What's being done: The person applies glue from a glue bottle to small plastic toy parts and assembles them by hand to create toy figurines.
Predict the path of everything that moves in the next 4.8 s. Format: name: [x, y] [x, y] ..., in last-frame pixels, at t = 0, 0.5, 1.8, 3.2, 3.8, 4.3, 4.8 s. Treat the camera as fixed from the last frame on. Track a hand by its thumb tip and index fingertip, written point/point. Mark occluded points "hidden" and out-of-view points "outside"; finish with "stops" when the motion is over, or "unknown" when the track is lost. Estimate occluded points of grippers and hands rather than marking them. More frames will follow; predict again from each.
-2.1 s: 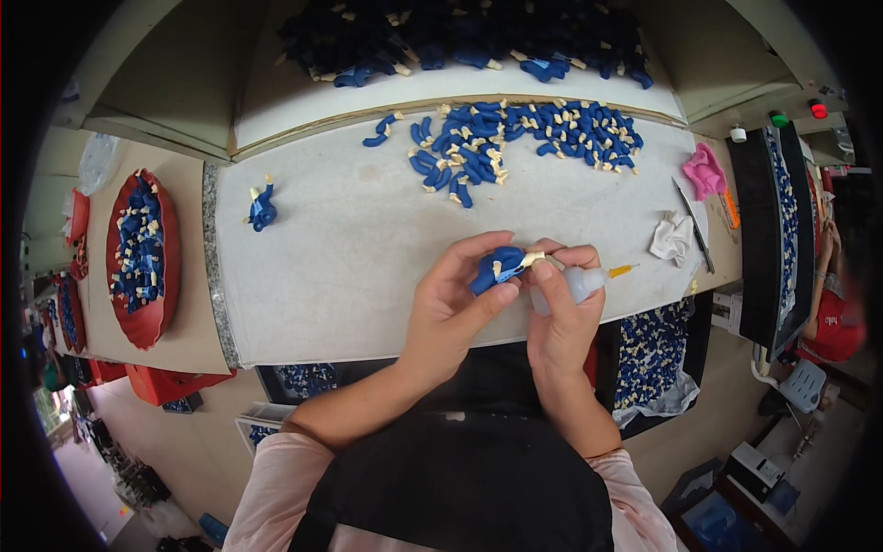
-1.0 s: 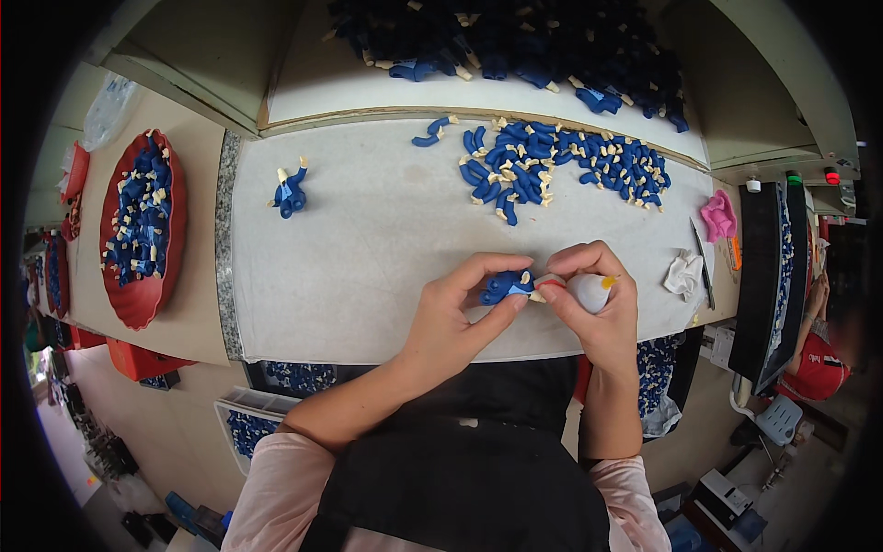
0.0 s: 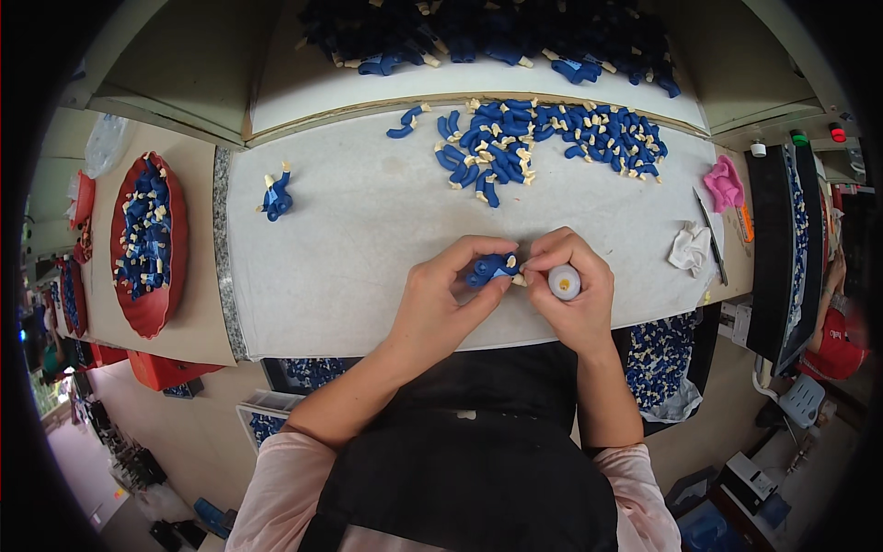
blue toy figurine with light-blue front: [491, 269] hidden [461, 260] [472, 270] stops
glue bottle with yellow nozzle: [564, 282] [567, 281] [615, 270] [529, 293] [530, 298] [537, 297] [522, 312]
right hand: [527, 273]/[534, 268] [527, 272]/[534, 266] [608, 270]/[609, 248] [506, 280]/[516, 272] [507, 280]/[519, 278] stops

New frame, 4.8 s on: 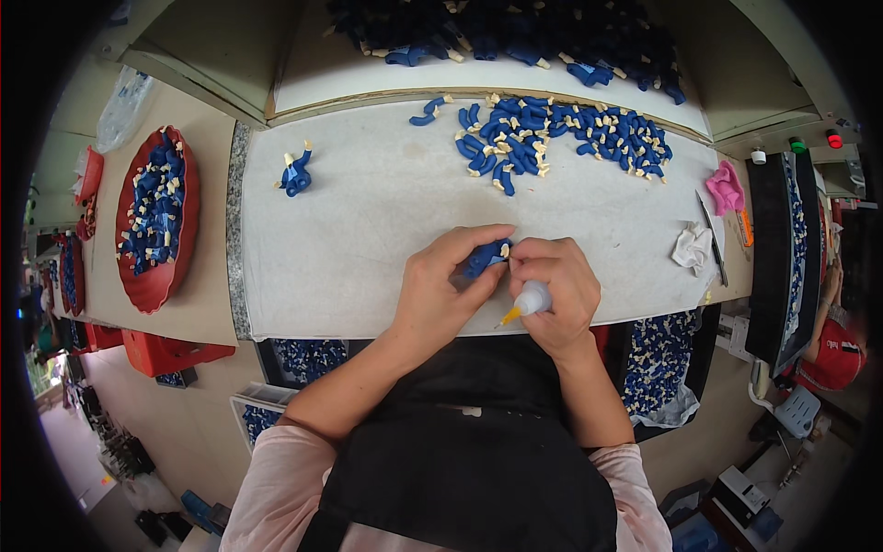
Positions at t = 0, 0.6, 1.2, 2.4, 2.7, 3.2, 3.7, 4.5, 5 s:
blue toy figurine with light-blue front: [486, 257] [485, 253] [475, 249] [354, 186] [523, 257] [552, 299] stops
glue bottle with yellow nozzle: [533, 298] [532, 295] [678, 267] [628, 282] [633, 302] [686, 342] [627, 379] [619, 374] [620, 371]
left hand: [499, 271]/[506, 232] [496, 267]/[503, 229] [493, 265]/[492, 220] [364, 195]/[357, 163] [500, 239]/[523, 217] [541, 277]/[563, 268] stops
right hand: [523, 271]/[531, 265] [524, 267]/[532, 261] [670, 252]/[674, 242] [600, 275]/[621, 244] [615, 322]/[642, 270] [682, 372]/[700, 328] [576, 397]/[645, 365] [568, 392]/[637, 362] [569, 383]/[639, 359]

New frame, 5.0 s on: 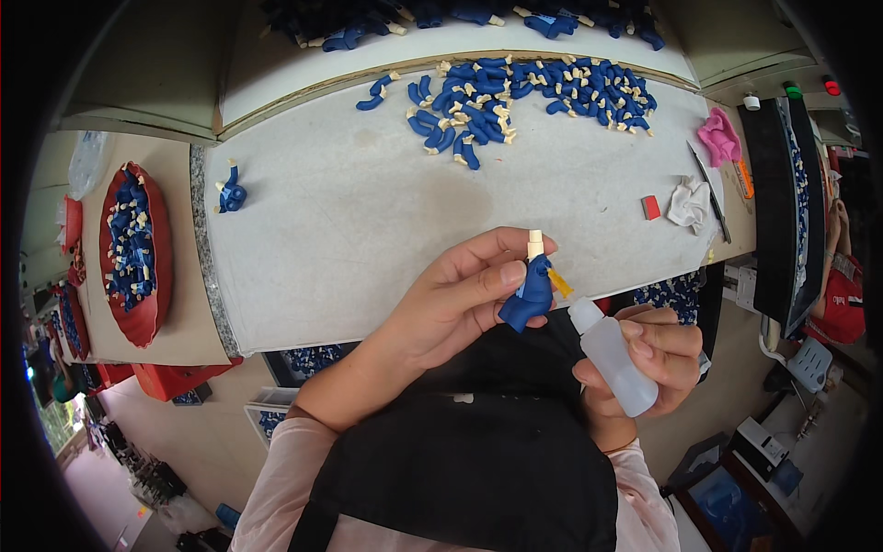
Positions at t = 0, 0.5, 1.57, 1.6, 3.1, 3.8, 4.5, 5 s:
blue toy figurine with light-blue front: [530, 288] [527, 281] [528, 269] [528, 269] [466, 247] [480, 254] [501, 270] [499, 269]
glue bottle with yellow nozzle: [614, 360] [604, 357] [608, 348] [607, 347] [578, 120] [617, 217] [584, 308] [572, 313]
blue toy arm with cream hand: hidden hidden hidden hidden hidden [561, 200] [536, 267] [531, 268]
left hand: [516, 263]/[549, 245] [513, 261]/[534, 239] [520, 260]/[535, 229] [520, 259]/[535, 229] [443, 233]/[472, 201] [454, 242]/[477, 212] [492, 269]/[500, 236] [493, 274]/[502, 236]
right hand: [558, 376]/[635, 345] [550, 369]/[617, 345] [559, 364]/[627, 330] [559, 363]/[628, 330] [554, 121]/[555, 100] [561, 213]/[562, 189] [536, 283]/[547, 260] [531, 288]/[542, 265]

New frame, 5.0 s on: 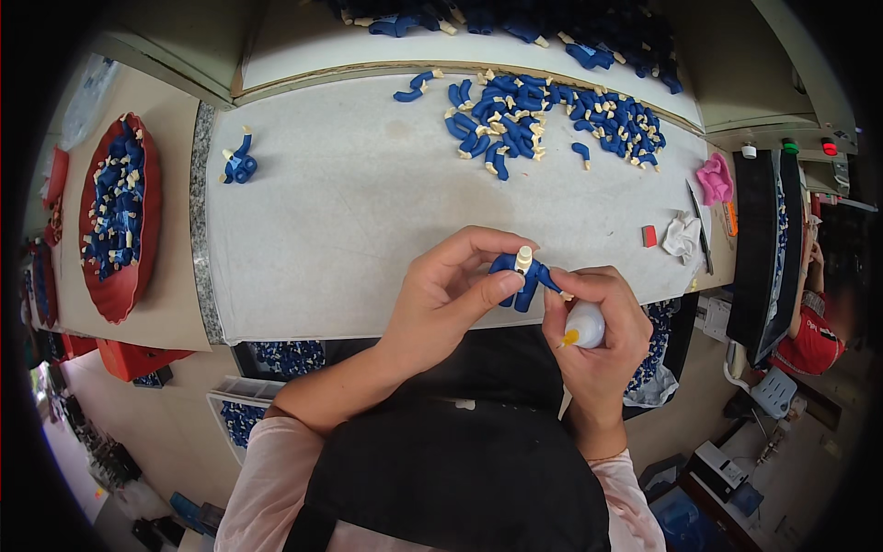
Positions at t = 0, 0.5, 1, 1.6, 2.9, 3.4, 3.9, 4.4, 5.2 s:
blue toy figurine with light-blue front: [521, 279] [518, 279] [520, 284] [517, 277] [512, 264] [511, 266] [511, 277] [513, 278] [531, 303]
glue bottle with yellow nozzle: [584, 326] [572, 332] [586, 328] [575, 312] [561, 291] [569, 296] [571, 315] [567, 311] [599, 342]
blue toy arm with cream hand: [549, 280] [542, 283] [547, 286] [539, 276] [529, 262] [531, 263] [532, 277] [535, 277] [543, 291]
left hand: [516, 283]/[526, 247] [511, 288]/[523, 258] [511, 291]/[521, 262] [508, 282]/[519, 251] [506, 266]/[514, 239] [503, 269]/[511, 242] [502, 283]/[513, 258] [505, 280]/[515, 258] [514, 290]/[537, 261]
right hand: [546, 299]/[563, 279] [546, 298]/[553, 282] [541, 302]/[555, 282] [534, 297]/[546, 277] [536, 272]/[540, 262] [533, 278]/[541, 264] [531, 288]/[539, 276] [526, 292]/[541, 274] [541, 326]/[575, 288]

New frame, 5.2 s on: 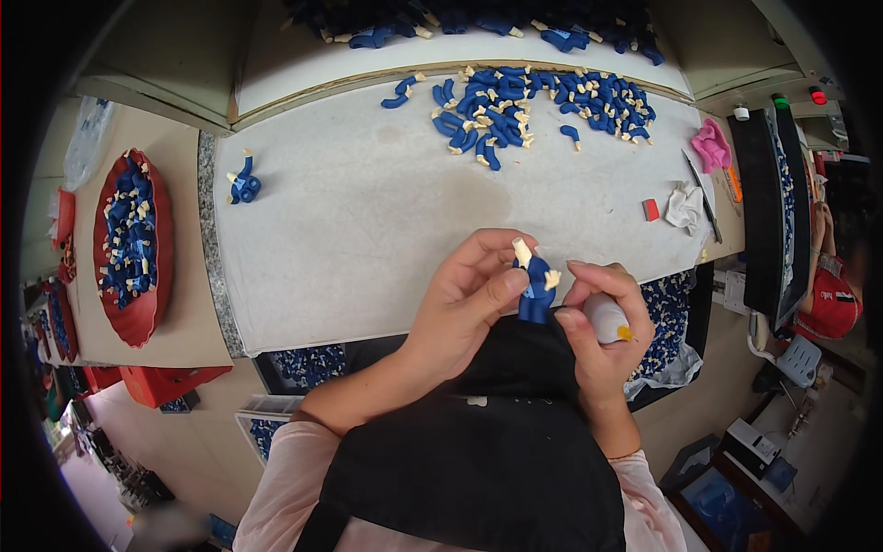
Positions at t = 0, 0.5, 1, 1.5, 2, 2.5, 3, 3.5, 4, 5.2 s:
blue toy figurine with light-blue front: [534, 287] [530, 283] [524, 276] [514, 284] [518, 287] [543, 258] [446, 239] [328, 221] [226, 210] [226, 210]
glue bottle with yellow nozzle: [606, 319] [590, 318] [573, 320] [555, 341] [549, 346] [569, 310] hidden [793, 435] [779, 365] [649, 365]
blue toy arm with cream hand: [545, 273] [555, 286] [537, 290] [499, 294] [504, 294] [525, 272] hidden hidden hidden hidden
left hand: [516, 275]/[537, 245] [524, 289]/[526, 264] [508, 282]/[511, 248] [496, 268]/[524, 249] [503, 269]/[539, 256] [517, 264]/[531, 223] [313, 142]/[301, 131] [348, 93]/[339, 61] [499, 1]/outside [555, 283]/[571, 243]
right hand: [547, 309]/[575, 267] [548, 294]/[558, 281] [529, 297]/[554, 266] [522, 303]/[541, 278] [525, 298]/[542, 280] [529, 281]/[553, 260] unknown

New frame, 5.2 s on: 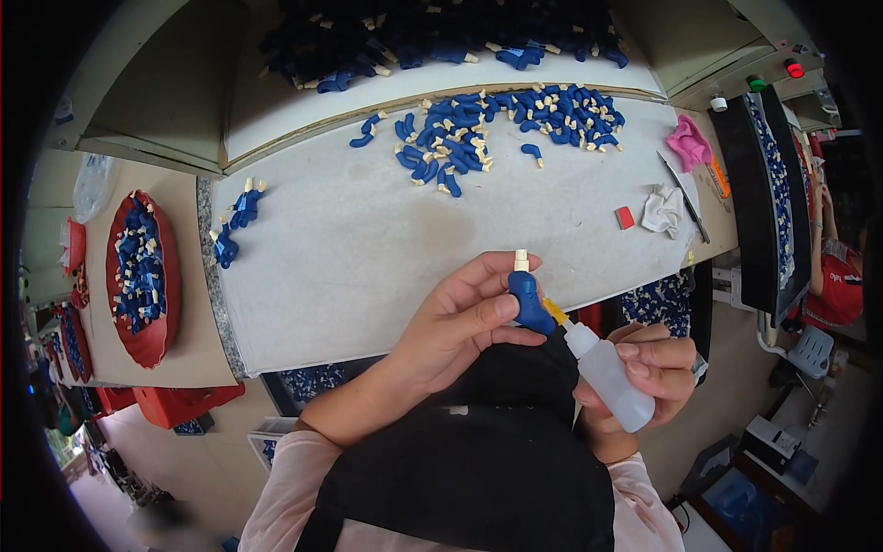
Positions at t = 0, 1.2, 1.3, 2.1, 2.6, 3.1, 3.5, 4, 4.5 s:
glue bottle with yellow nozzle: [610, 378] [594, 375] [593, 375] [588, 376] [592, 374] [596, 370] [590, 367] [613, 214] [566, 169]
armless blue toy figurine body: [528, 301] [527, 300] [527, 298] [520, 286] [530, 299] [532, 300] [529, 295] [504, 277] [488, 270]
left hand: [510, 302]/[533, 260] [512, 300]/[533, 261] [510, 298]/[531, 258] [507, 290]/[525, 246] [515, 296]/[536, 260] [514, 295]/[537, 261] [514, 294]/[533, 257] [482, 272]/[506, 241] [464, 267]/[489, 234]
right hand: [559, 402]/[629, 367] [544, 392]/[610, 368] [544, 390]/[610, 368] [543, 390]/[607, 364] [546, 387]/[611, 361] [547, 382]/[614, 360] [545, 382]/[609, 360] [590, 225]/[604, 192] [551, 174]/[553, 160]

